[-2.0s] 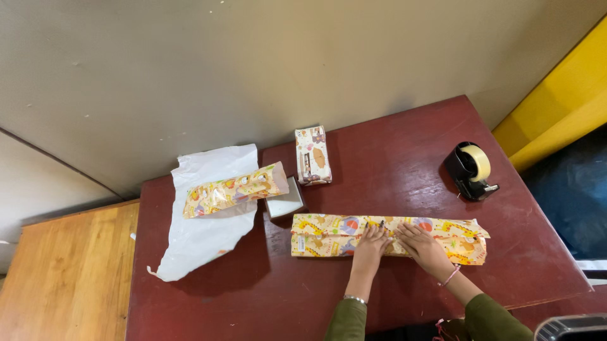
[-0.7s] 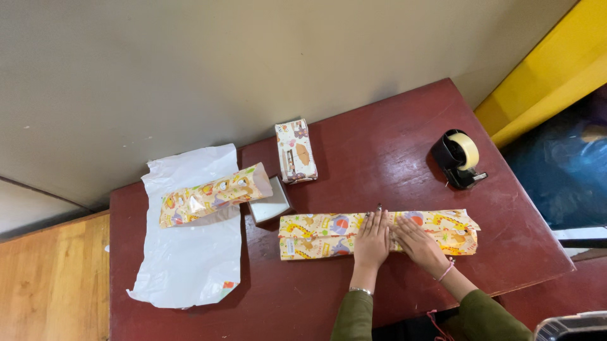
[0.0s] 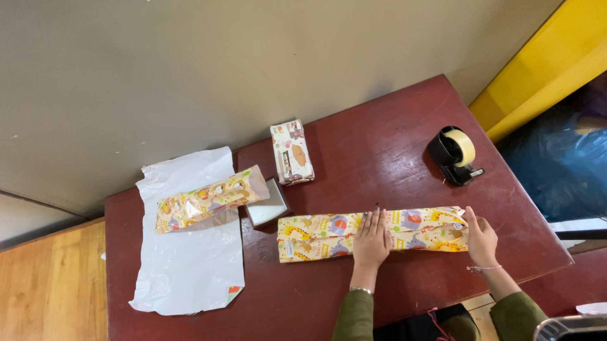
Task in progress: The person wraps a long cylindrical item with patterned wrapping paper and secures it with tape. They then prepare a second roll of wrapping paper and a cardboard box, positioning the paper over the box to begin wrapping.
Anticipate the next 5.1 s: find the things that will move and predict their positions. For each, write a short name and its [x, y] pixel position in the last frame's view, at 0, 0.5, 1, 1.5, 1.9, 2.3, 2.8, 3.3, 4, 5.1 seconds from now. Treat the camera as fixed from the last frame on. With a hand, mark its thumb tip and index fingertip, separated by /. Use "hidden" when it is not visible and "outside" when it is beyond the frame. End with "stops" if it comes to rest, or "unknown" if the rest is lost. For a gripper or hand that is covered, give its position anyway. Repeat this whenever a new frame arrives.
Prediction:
left hand: [385, 228]/[382, 211] [385, 229]/[381, 211] [383, 228]/[379, 210] [384, 229]/[380, 211] [384, 230]/[379, 212] [384, 228]/[378, 213] [288, 242]/[278, 246] [291, 240]/[287, 240] [284, 244]/[282, 247] [294, 252]/[294, 253]
right hand: [468, 211]/[466, 218] [450, 220]/[447, 222] [451, 235]/[454, 232] [465, 217]/[459, 226] [452, 216]/[468, 205] [393, 251]/[385, 217] [390, 252]/[383, 220] [393, 247]/[384, 216] [395, 243]/[379, 224] [399, 244]/[381, 229]

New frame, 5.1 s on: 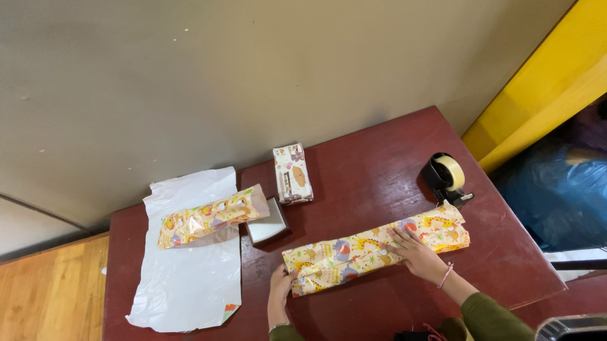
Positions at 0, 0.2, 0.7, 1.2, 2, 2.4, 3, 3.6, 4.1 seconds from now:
left hand: [297, 269]/[296, 269] [297, 269]/[289, 268] [289, 264]/[289, 265] [301, 268]/[300, 264] [391, 263]/[374, 236] [380, 255]/[375, 239] [369, 255]/[373, 240] stops
right hand: [401, 257]/[382, 243] [403, 257]/[381, 242] [401, 257]/[379, 242] [401, 257]/[379, 243] [403, 261]/[385, 240] [396, 257]/[388, 236] [393, 249]/[386, 236] stops

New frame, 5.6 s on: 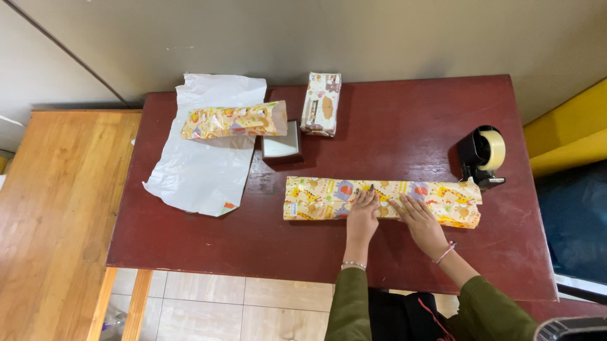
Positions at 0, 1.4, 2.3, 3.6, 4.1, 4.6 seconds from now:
long package in animal-print wrapping paper: [382, 201] [380, 205] [380, 204] [371, 205] stops
left hand: [373, 205]/[378, 194] [373, 211]/[374, 202] [372, 211]/[374, 200] [382, 218]/[367, 199] stops

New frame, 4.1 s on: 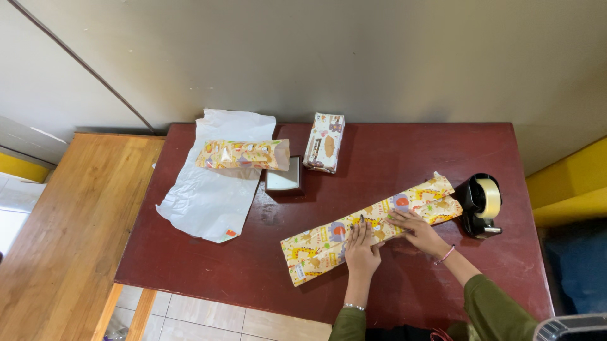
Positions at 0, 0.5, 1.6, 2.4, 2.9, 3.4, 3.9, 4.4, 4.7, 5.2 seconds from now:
black tape dispenser: [480, 205] [480, 205] [480, 205] [480, 205] [480, 205] [480, 205] [479, 211] [480, 208] [480, 205] [469, 198]
right hand: [402, 234]/[387, 219] [402, 235]/[387, 219] [401, 235]/[386, 219] [402, 235]/[387, 220] [402, 243]/[400, 220] [479, 229]/[499, 233] [485, 227]/[491, 230] [480, 224]/[482, 224] [478, 217]/[474, 223] [477, 212]/[472, 218]

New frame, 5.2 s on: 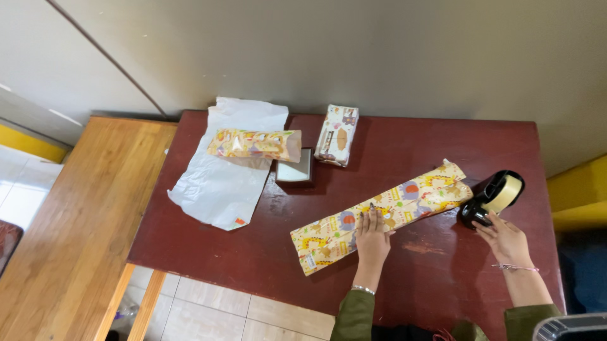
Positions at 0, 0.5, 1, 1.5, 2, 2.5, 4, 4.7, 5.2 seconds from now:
black tape dispenser: [491, 198] [487, 194] [482, 194] [484, 189] [484, 184] [486, 190] [487, 199] stops
right hand: [494, 213]/[488, 218] [493, 206]/[488, 212] [489, 205]/[483, 214] [495, 201]/[484, 201] [505, 200]/[492, 204] [501, 207]/[489, 209] [501, 217]/[494, 219] [507, 224]/[499, 226] [507, 231]/[495, 232]

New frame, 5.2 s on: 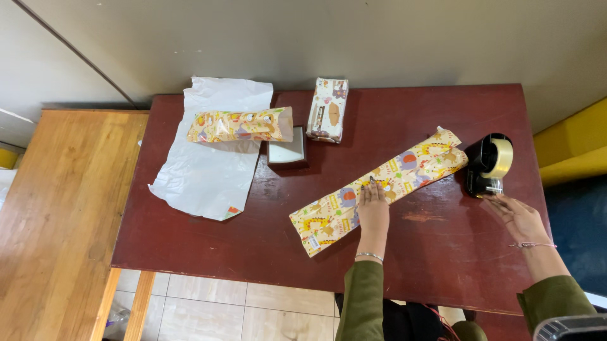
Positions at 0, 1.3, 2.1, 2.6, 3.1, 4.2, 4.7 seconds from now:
right hand: [505, 195]/[493, 196] [492, 197]/[488, 200] [484, 195]/[493, 203] stops

